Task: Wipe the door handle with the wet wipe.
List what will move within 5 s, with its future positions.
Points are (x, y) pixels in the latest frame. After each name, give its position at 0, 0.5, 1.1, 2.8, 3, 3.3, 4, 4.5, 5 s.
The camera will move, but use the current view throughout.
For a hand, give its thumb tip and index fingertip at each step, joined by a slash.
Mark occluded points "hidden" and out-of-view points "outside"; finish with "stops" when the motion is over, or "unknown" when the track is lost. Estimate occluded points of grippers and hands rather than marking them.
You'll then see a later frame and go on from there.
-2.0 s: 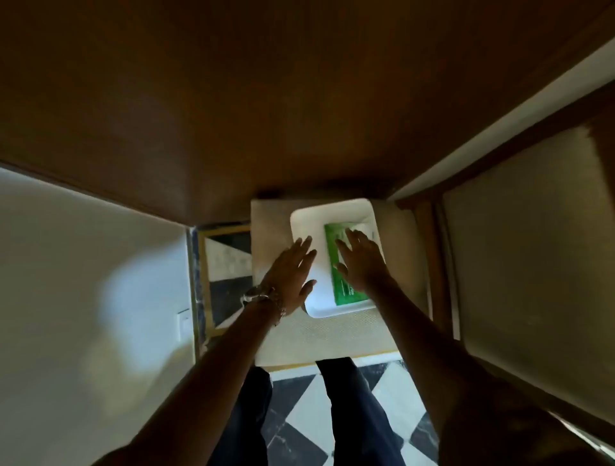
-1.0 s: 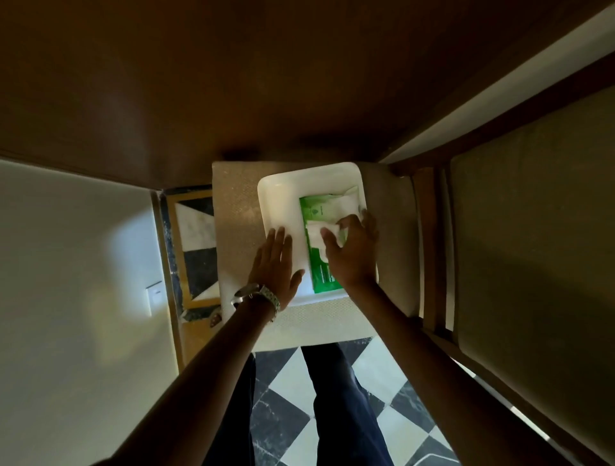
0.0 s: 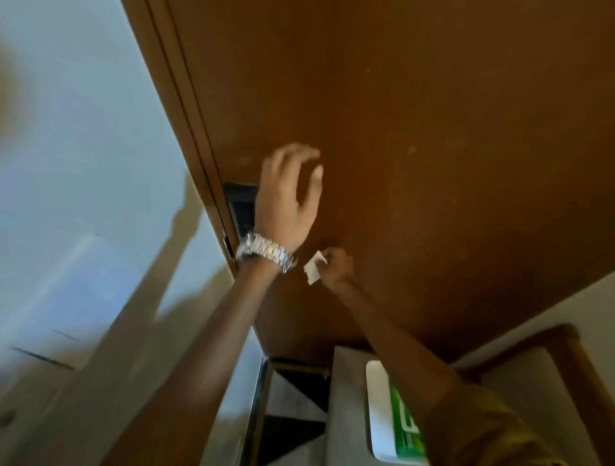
white wet wipe: (314, 267) (296, 262) (286, 266) (296, 261) (289, 268) (290, 268) (293, 266) (257, 267) (254, 257)
left hand: (321, 167)/(313, 151) (341, 101)/outside (336, 97)/(301, 1) stops
right hand: (320, 258)/(319, 257) (302, 263)/(296, 259) (305, 283)/(292, 264) (301, 263)/(299, 258) (289, 274)/(290, 270) unknown

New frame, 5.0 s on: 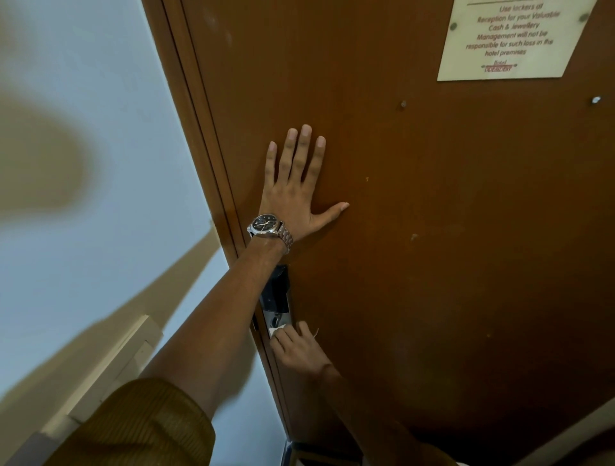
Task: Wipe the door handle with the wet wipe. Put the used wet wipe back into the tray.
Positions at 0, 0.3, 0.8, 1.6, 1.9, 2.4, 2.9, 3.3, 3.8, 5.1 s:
white wet wipe: (276, 331) (303, 336) (314, 337) (296, 337) (308, 341) (314, 333) (287, 339) (300, 336) (318, 333) outside
left hand: (344, 197)/(312, 138) (345, 198)/(314, 136) (346, 199)/(315, 136) (345, 200)/(314, 139) (345, 198)/(313, 139) (344, 197)/(312, 137) (345, 199)/(313, 137) (345, 199)/(315, 137) (344, 200)/(314, 136) outside
right hand: (288, 353)/(278, 341) (320, 358)/(308, 339) (312, 346)/(313, 339) (291, 348)/(289, 347) (305, 346)/(310, 344) (317, 359)/(313, 334) (296, 355)/(290, 338) (287, 355)/(276, 337) (326, 336)/(318, 327) outside

